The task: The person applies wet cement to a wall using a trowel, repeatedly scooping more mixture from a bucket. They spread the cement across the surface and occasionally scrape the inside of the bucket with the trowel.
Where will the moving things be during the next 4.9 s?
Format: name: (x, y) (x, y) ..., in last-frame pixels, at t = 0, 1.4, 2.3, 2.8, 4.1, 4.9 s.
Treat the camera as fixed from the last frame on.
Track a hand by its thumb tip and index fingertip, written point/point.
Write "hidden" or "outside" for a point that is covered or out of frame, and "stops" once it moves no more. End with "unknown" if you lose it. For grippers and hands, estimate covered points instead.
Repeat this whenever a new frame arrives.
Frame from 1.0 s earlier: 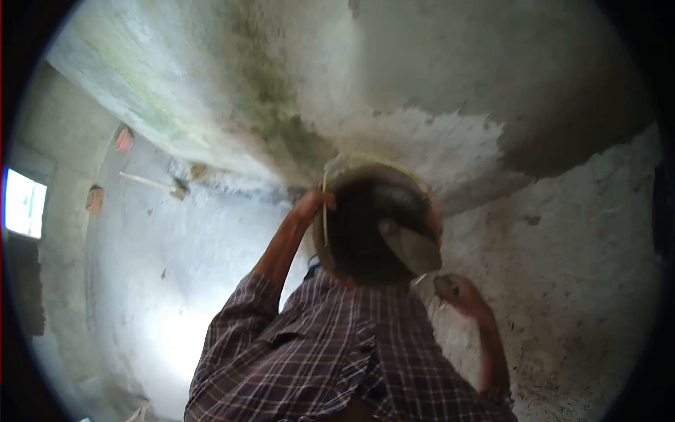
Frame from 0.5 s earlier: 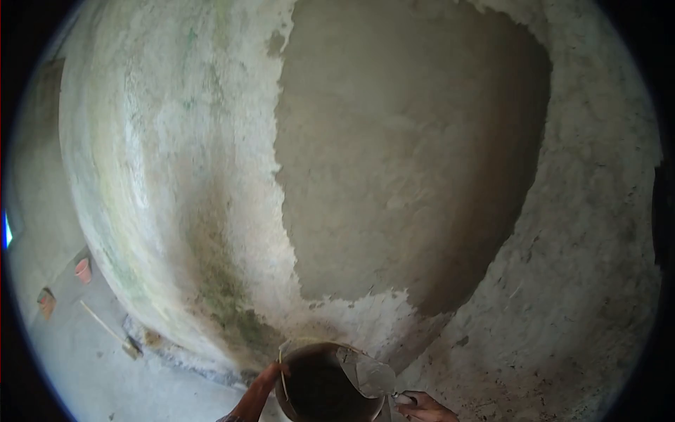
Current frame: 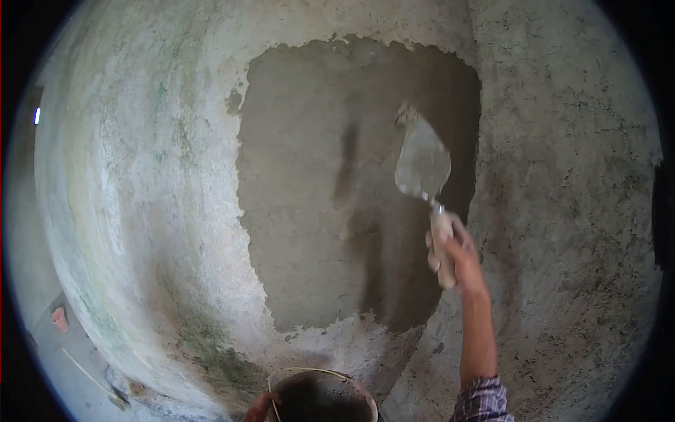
metal trowel with wooden handle: (424, 177) (365, 70) (351, 66) (360, 75) (376, 74) (337, 63)
left hand: (273, 399)/(276, 399) (272, 403)/(273, 403) (271, 403)/(272, 402) (271, 403)/(273, 402) (270, 407)/(272, 406) (265, 414)/(266, 412)
right hand: (441, 232)/(436, 219) (378, 103)/(391, 87) (367, 94)/(379, 80) (371, 102)/(382, 92) (385, 100)/(396, 89) (346, 90)/(359, 85)

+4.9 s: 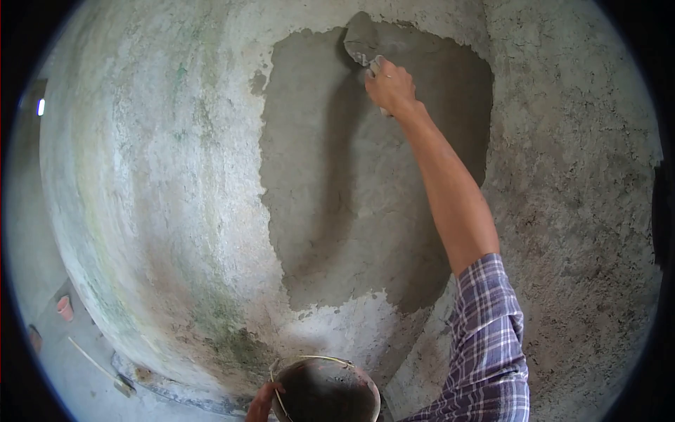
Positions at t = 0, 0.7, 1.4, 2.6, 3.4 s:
metal trowel with wooden handle: (362, 51) (406, 59) (378, 52) (398, 55) (420, 59)
right hand: (371, 76)/(382, 72) (415, 82)/(428, 82) (386, 70)/(399, 63) (398, 72)/(409, 73) (417, 73)/(427, 73)

